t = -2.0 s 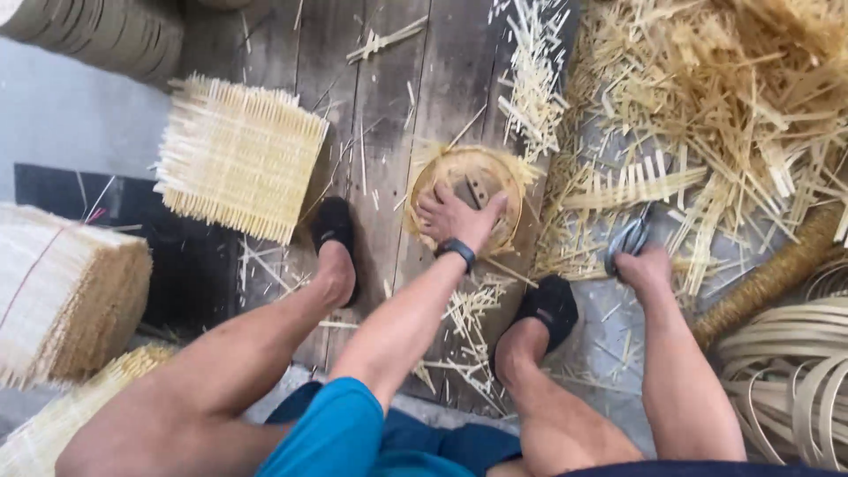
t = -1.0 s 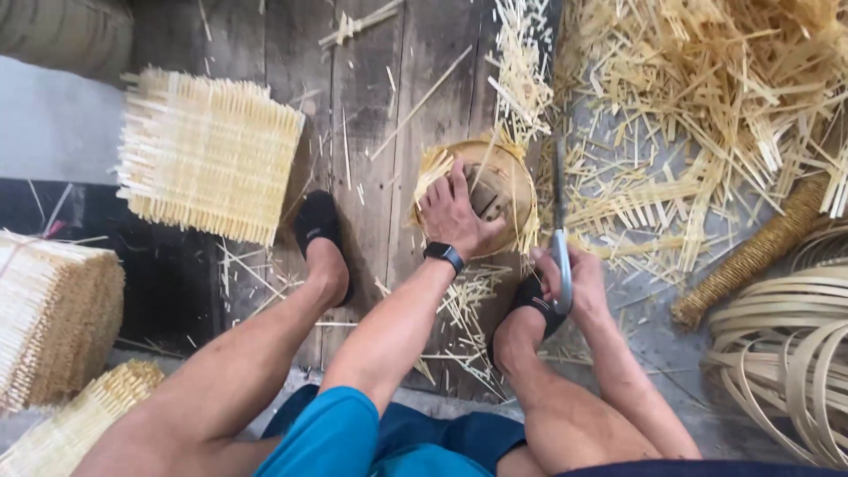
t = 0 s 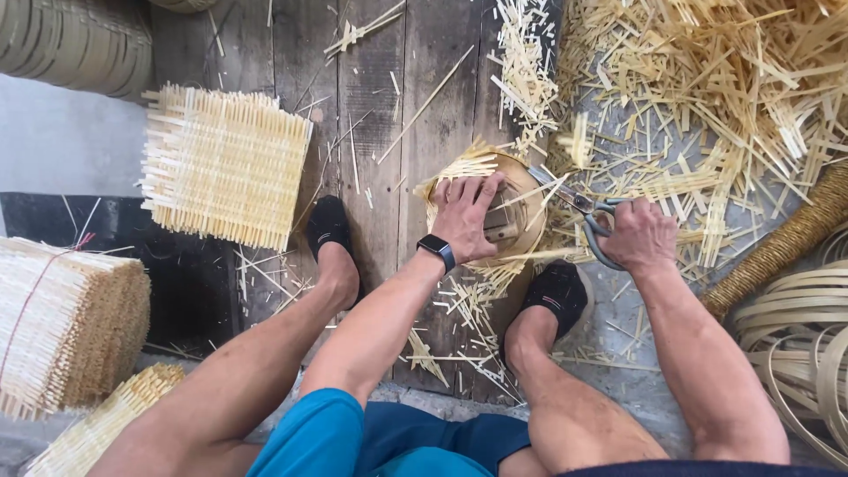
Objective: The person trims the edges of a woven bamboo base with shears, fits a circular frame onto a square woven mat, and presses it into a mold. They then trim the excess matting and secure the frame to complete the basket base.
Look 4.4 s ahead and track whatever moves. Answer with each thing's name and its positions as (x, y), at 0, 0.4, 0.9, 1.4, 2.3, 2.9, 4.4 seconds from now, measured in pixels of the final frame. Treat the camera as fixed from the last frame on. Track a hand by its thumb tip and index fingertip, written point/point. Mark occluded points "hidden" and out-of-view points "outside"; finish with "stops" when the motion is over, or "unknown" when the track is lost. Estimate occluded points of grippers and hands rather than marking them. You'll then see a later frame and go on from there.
large metal shears: (579, 205) (579, 197) (576, 204) (568, 205) (560, 200) (565, 218) (556, 202)
round wooden mold with block handle: (501, 209) (493, 203) (498, 212) (499, 221) (486, 216) (481, 227) (482, 223)
round woven bamboo tray: (488, 209) (488, 207) (490, 212) (493, 221) (479, 218) (474, 228) (478, 219)
left hand: (496, 247)/(498, 173) (516, 243)/(476, 172) (493, 250)/(498, 177) (470, 251)/(520, 197) (497, 248)/(472, 173) (484, 271)/(507, 190) (452, 253)/(508, 216)
right hand: (593, 218)/(619, 215) (590, 215)/(619, 211) (587, 216)/(618, 207) (576, 215)/(614, 200) (567, 214)/(600, 201) (576, 217)/(596, 207) (571, 224)/(599, 207)

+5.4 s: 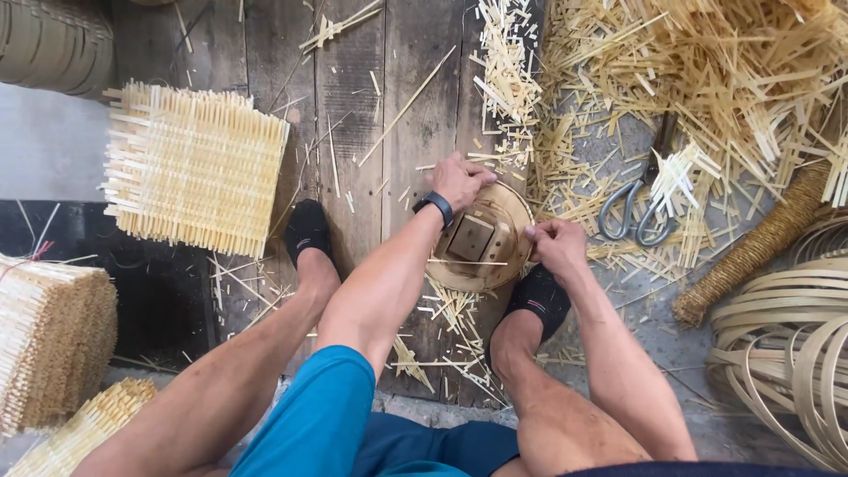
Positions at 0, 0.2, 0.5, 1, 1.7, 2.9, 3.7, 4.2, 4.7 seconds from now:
round wooden mold with block handle: (476, 236) (479, 233) (480, 230) (490, 210) (504, 230) (478, 254) (605, 229) (568, 245) (470, 203)
round woven bamboo tray: (476, 236) (479, 236) (478, 238) (484, 227) (478, 250) (459, 273) (445, 247) outside outside
left hand: (495, 172)/(487, 170) (491, 167)/(487, 165) (427, 208)/(424, 208) (438, 233)/(444, 234) (476, 268)/(459, 227) (418, 222)/(435, 232) (412, 246)/(413, 246) (443, 148)/(452, 150) (375, 183)/(360, 163)
right hand: (528, 225)/(530, 231) (530, 223)/(532, 227) (528, 245)/(527, 247) (531, 250)/(525, 245) (509, 252)/(529, 224) (459, 273)/(516, 222) (625, 255)/(635, 205) (600, 263)/(588, 223) (525, 227)/(514, 218)

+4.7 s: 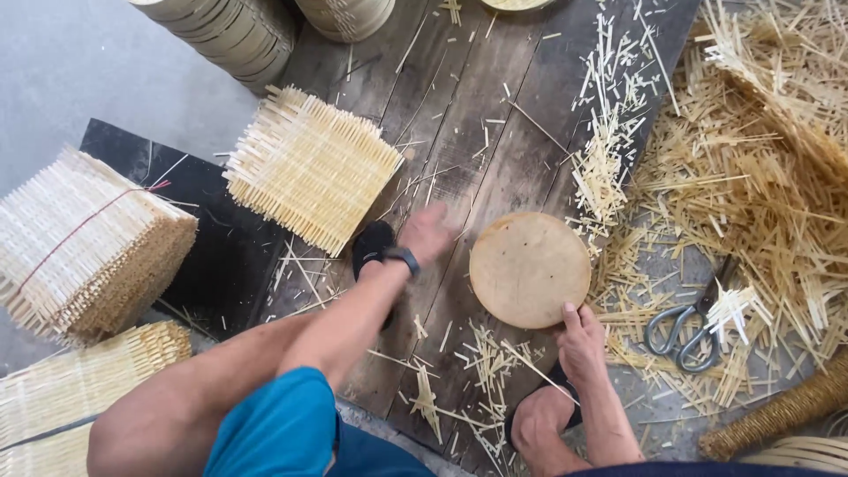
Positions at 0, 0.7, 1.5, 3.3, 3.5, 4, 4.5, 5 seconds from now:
square woven bamboo mat: (314, 168) (401, 151) (542, 255) (538, 263) stops
circular bamboo hoop: hidden hidden hidden hidden (836, 384) (802, 368) (759, 292) (676, 262)
small bunch of bamboo hoops: hidden hidden hidden outside (847, 392) outside outside outside
left hand: (451, 225)/(444, 205) (413, 196)/(421, 177) (479, 251)/(469, 234) (532, 254)/(513, 212) (675, 276)/(674, 277) (730, 413)/(748, 397) (682, 330)/(696, 321) (589, 268)/(606, 271)
right hand: (569, 306)/(559, 296) (625, 301)/(618, 293) (578, 297)/(589, 290) outside outside (793, 425)/(797, 398) outside outside

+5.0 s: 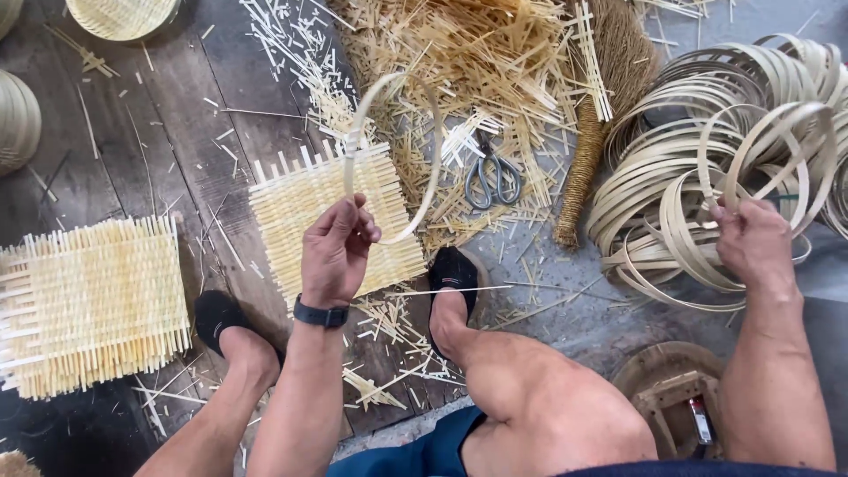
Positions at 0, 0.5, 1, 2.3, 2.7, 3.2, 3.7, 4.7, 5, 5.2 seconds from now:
square woven bamboo mat: (334, 223) (334, 223) (334, 223) (334, 223) (334, 223) (334, 223) (334, 223) (351, 258) (358, 260) (356, 253)
circular bamboo hoop: (394, 158) (469, 239) (425, 290) (347, 237) (350, 238) (357, 238) (360, 246) (360, 256) (364, 260) (360, 253)
small bunch of bamboo hoops: (775, 170) (635, 265) stops
left hand: (343, 209)/(361, 201) (381, 214)/(395, 218) (312, 187)/(340, 252) (281, 252)/(276, 247) (288, 255)/(282, 252) (298, 256)/(289, 255) (295, 261)/(288, 260) (321, 196)/(328, 199) (324, 196)/(326, 212) (330, 207)/(327, 207)
right hand: (718, 212)/(724, 215) (506, 200)/(516, 152) (353, 245)/(347, 239) (391, 218)/(391, 202) (393, 219)/(398, 207) (397, 219)/(402, 210) (402, 226)/(407, 217) (343, 195)/(344, 194) (348, 191)/(348, 198) (398, 173)/(400, 175)

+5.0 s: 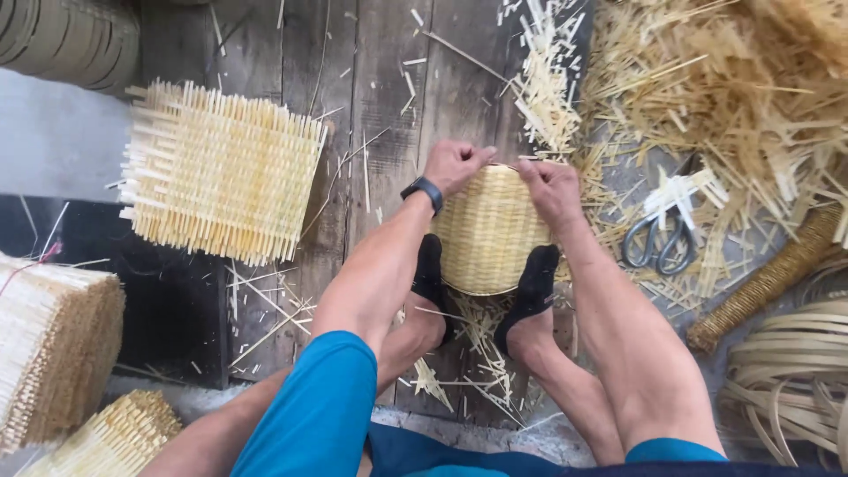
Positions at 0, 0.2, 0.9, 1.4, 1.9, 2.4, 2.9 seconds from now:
large metal shears: (665, 236) (665, 236) (653, 231) (643, 309) (646, 238) (601, 245) (575, 243)
round wooden mold with block handle: hidden hidden (472, 228) (491, 213) (492, 212) (496, 213) (512, 215)
square woven bamboo mat: (490, 231) (494, 225) (476, 228) (488, 216) (489, 213) (491, 214) (504, 219)
circular bamboo hoop: (492, 229) (493, 222) (475, 228) (488, 216) (490, 214) (491, 215) (505, 219)
left hand: (491, 148)/(481, 164) (497, 168)/(490, 163) (439, 282)/(451, 270) (497, 238)/(459, 170) (486, 254)/(515, 196) (493, 232)/(506, 185) (544, 229)/(483, 185)
right hand: (524, 159)/(516, 163) (601, 174)/(596, 172) (631, 250)/(670, 233) (636, 315)/(642, 324) (613, 267)/(619, 268) (575, 263)/(595, 271) (569, 271)/(600, 268)

